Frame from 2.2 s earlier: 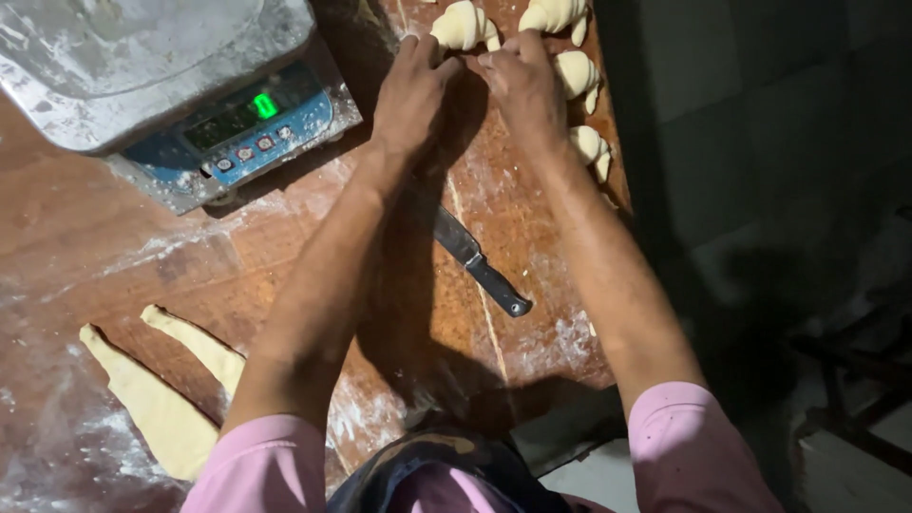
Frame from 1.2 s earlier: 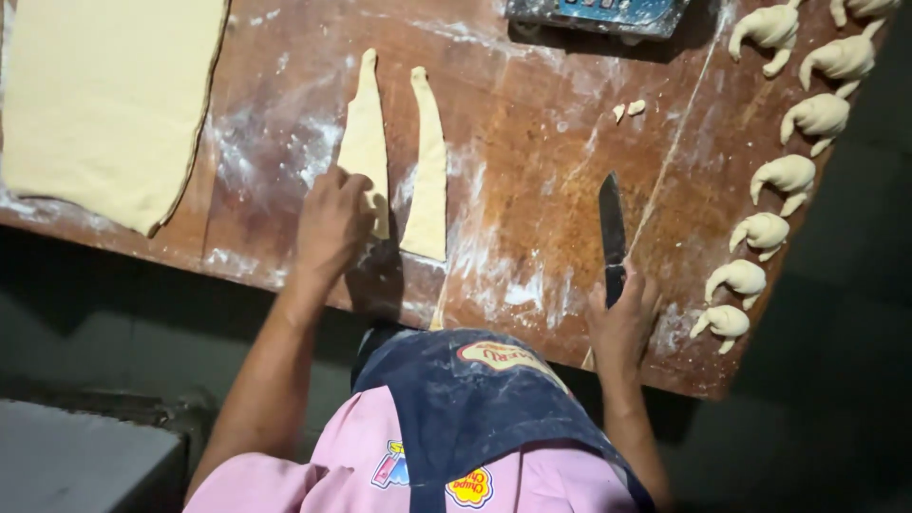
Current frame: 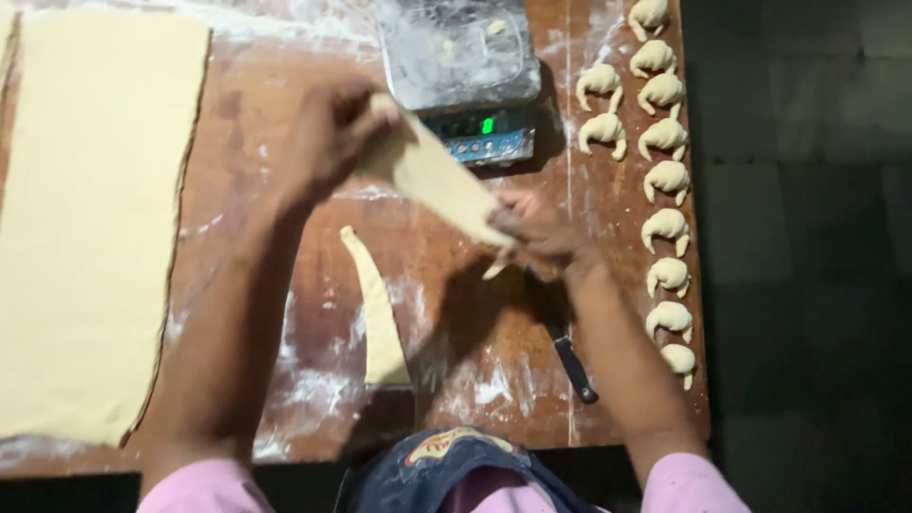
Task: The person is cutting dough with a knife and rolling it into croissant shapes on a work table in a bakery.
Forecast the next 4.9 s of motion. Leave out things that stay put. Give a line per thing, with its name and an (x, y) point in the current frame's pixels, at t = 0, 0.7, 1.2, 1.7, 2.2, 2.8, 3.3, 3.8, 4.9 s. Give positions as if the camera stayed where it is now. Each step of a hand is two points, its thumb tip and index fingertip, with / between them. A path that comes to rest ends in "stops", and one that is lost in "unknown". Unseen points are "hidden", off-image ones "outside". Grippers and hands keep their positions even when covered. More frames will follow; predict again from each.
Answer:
black-handled knife: (560, 339) (560, 339) (558, 331) (524, 234) (438, 106) (549, 258) (580, 332) (581, 377) (497, 424)
wide croissant dough piece: (435, 174) (458, 49) (457, 46) (457, 46) (457, 46) (457, 46) (482, 47) (506, 242) (482, 328)
left hand: (390, 112)/(393, 117) (373, 30)/(357, 33) (392, 37)/(375, 31) (384, 76)/(373, 49) (390, 72)/(379, 66) (364, 38)/(351, 18) (427, 40)/(424, 25) (510, 154)/(520, 148) (473, 392)/(470, 378)
right hand: (489, 216)/(474, 210) (528, 70)/(533, 50) (550, 310)/(566, 287) (524, 250)/(530, 226) (436, 116)/(447, 106) (547, 268)/(548, 258) (580, 341)/(578, 333) (583, 398)/(579, 383) (489, 458)/(502, 446)

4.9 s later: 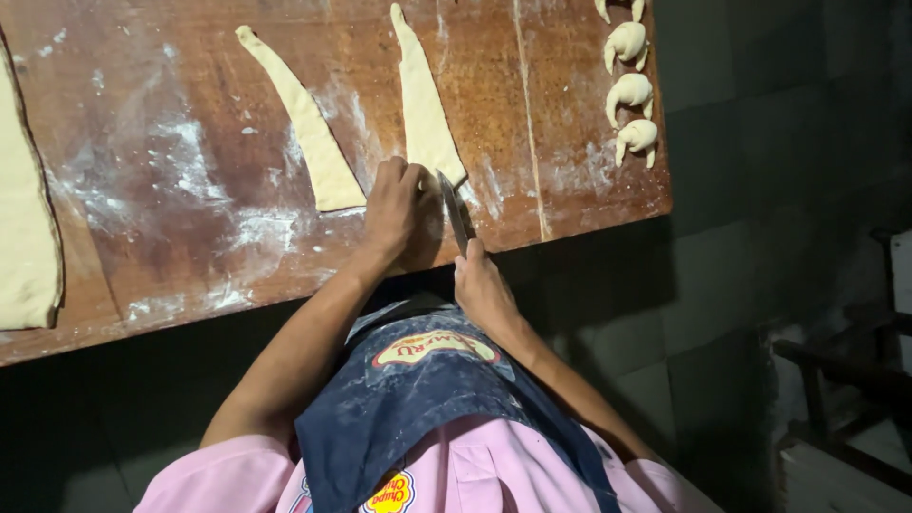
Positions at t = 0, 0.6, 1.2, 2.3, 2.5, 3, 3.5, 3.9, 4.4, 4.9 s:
black-handled knife: (463, 235) (537, 186) (534, 176) stops
wide croissant dough piece: (426, 111) (426, 111) (421, 104) (416, 91) (417, 90) (417, 91) (420, 107) (419, 100) (410, 74) (404, 55)
left hand: (430, 195)/(423, 178) (425, 188)/(417, 165) (414, 163)/(400, 158) (395, 145)/(393, 125) (404, 166)/(393, 125) (397, 139)/(393, 106) (444, 142)/(382, 85) (446, 169)/(384, 109) (442, 139)/(371, 81) (433, 120)/(362, 66)
right hand: (459, 260)/(471, 248) (525, 213)/(547, 177) (456, 155)/(459, 147) (458, 131)/(450, 110) (471, 151)/(461, 111) (451, 132)/(446, 96) (429, 146)/(448, 77) (427, 172)/(453, 97) (427, 135)/(445, 67) (418, 110)/(440, 42)

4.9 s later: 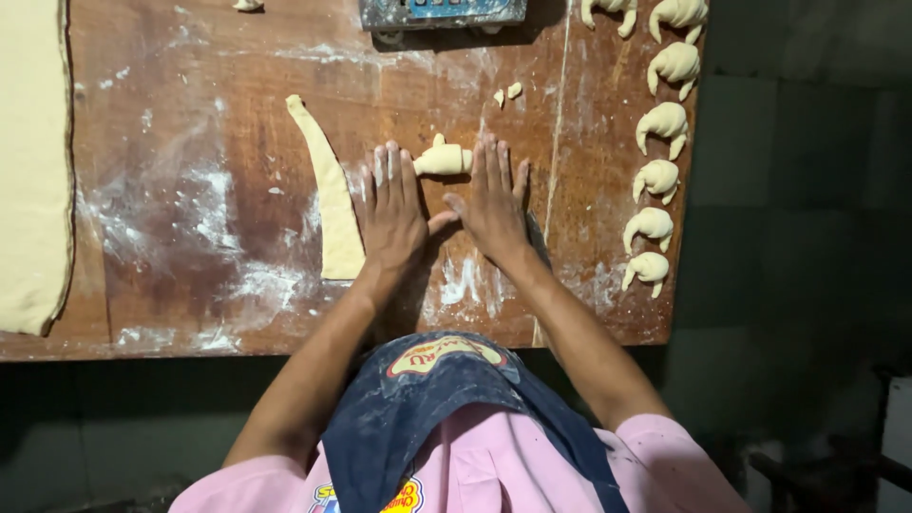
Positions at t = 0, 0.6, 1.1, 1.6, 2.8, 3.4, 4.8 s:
black-handled knife: (539, 256) (539, 256) (539, 256) (539, 256) (542, 267) (545, 280) hidden
wide croissant dough piece: (443, 160) (445, 145) (448, 143) (600, 59) (612, 57) stops
narrow croissant dough piece: (332, 195) (332, 195) (332, 195) (332, 195) (335, 197) (373, 90) outside
pair of tiny dough scraps: (507, 94) (507, 94) (507, 94) (507, 94) (507, 94) (507, 94) (468, 107)
left hand: (457, 218)/(402, 155) (439, 180)/(397, 125) (433, 160)/(425, 140) (582, 75)/(574, 49) (360, 264)/(324, 257) (371, 58)/(340, 28) (345, 55)/(335, 52)
right hand: (446, 200)/(482, 145) (458, 169)/(483, 120) (449, 166)/(456, 124) (603, 74)/(621, 44) (519, 268)/(530, 241) (539, 298)/(556, 269) (461, 102)/(461, 91)

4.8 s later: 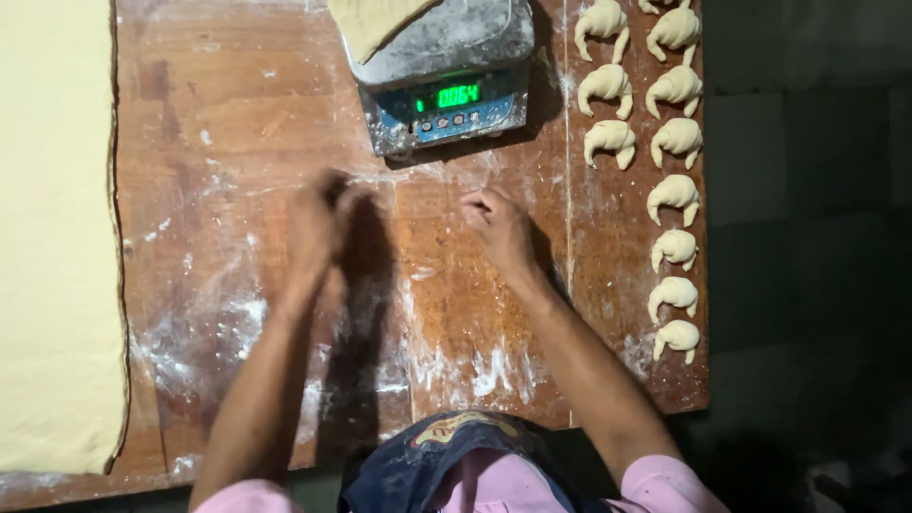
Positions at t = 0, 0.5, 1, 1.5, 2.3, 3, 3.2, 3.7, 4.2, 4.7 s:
black-handled knife: hidden (569, 342) (569, 342) (569, 342) (570, 356) (561, 429) (527, 430) (502, 418) (585, 376) (590, 362)
narrow croissant dough piece: (378, 20) (378, 20) (397, 9) outside (470, 111) (500, 295) (502, 304) (501, 316) (501, 316) (498, 303)
pair of tiny dough scraps: (479, 208) (444, 76) hidden hidden hidden hidden hidden hidden hidden hidden
left hand: (360, 188)/(351, 185) (430, 77)/(422, 71) (399, 35)/(402, 26) (354, 6)/outside (437, 92)/(430, 89) (497, 355)/(496, 338) (483, 381)/(485, 365) (492, 393)/(487, 385) (490, 377)/(481, 353) (477, 352)/(464, 347)
right hand: (471, 208)/(470, 197) (444, 86)/(444, 55) (443, 15)/outside (569, 107)/(556, 105) (565, 362)/(567, 348) (552, 446)/(550, 441) (522, 456)/(530, 436) (495, 445)/(509, 435) (568, 406)/(601, 384) (519, 352)/(523, 352)

